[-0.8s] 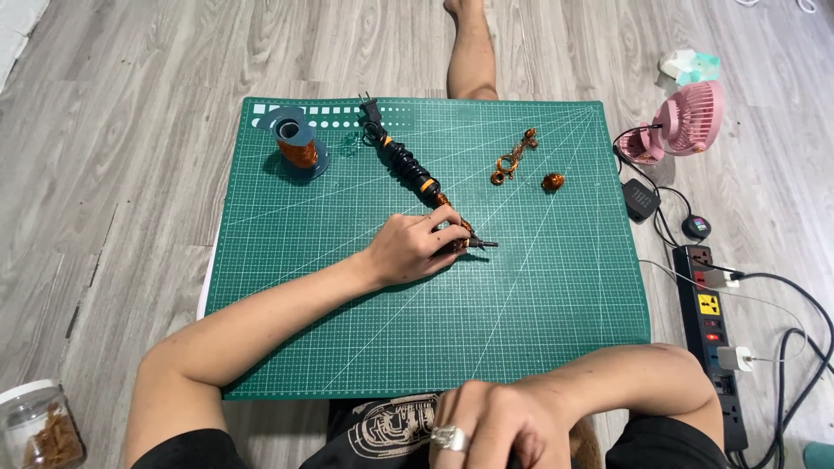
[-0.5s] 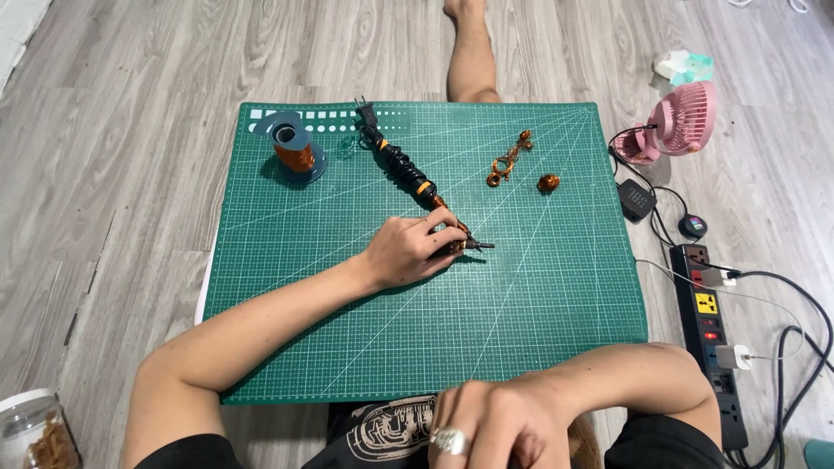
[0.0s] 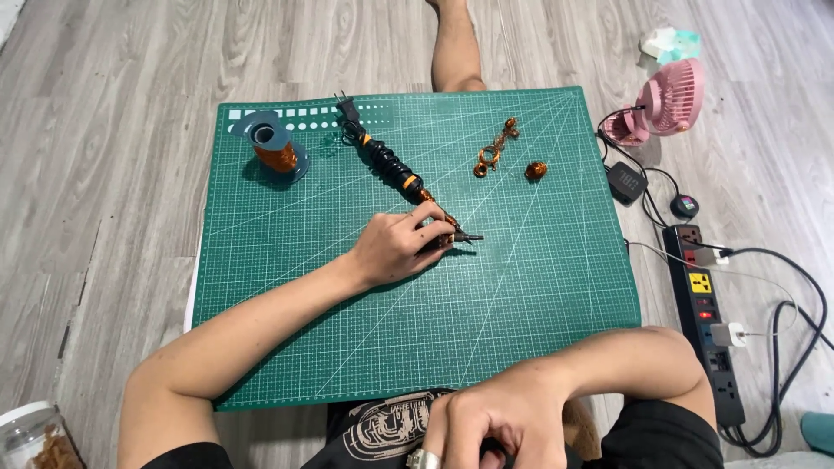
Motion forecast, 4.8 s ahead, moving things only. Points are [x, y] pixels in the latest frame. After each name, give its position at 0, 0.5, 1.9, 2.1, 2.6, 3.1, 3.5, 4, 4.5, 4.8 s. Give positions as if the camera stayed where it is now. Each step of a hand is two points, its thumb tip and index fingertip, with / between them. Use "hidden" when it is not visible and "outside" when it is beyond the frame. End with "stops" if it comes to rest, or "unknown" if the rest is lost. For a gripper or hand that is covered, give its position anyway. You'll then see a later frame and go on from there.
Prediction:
right hand: outside/[506, 454] outside/[505, 451] outside/[529, 460] outside/[523, 468] outside outside/[525, 463] [501, 455]/[493, 447] [481, 200]/[476, 200] [498, 244]/[483, 239] [503, 250]/[485, 247]

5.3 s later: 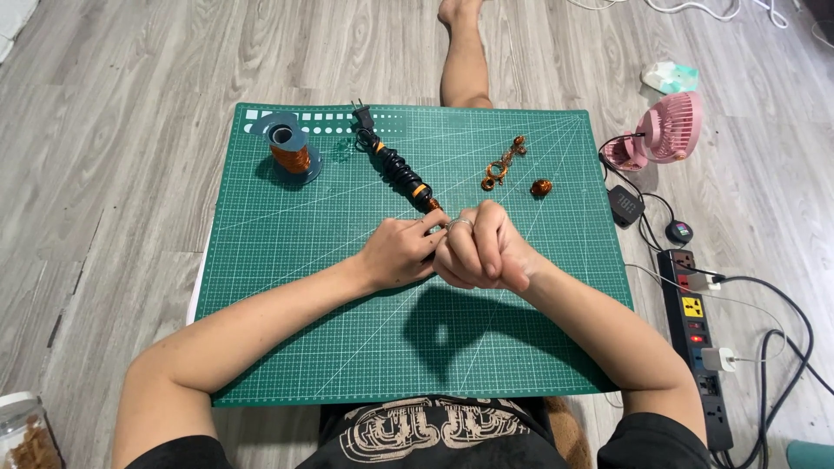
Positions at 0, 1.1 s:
right hand: [528, 286]/[497, 274] [528, 335]/[494, 320]

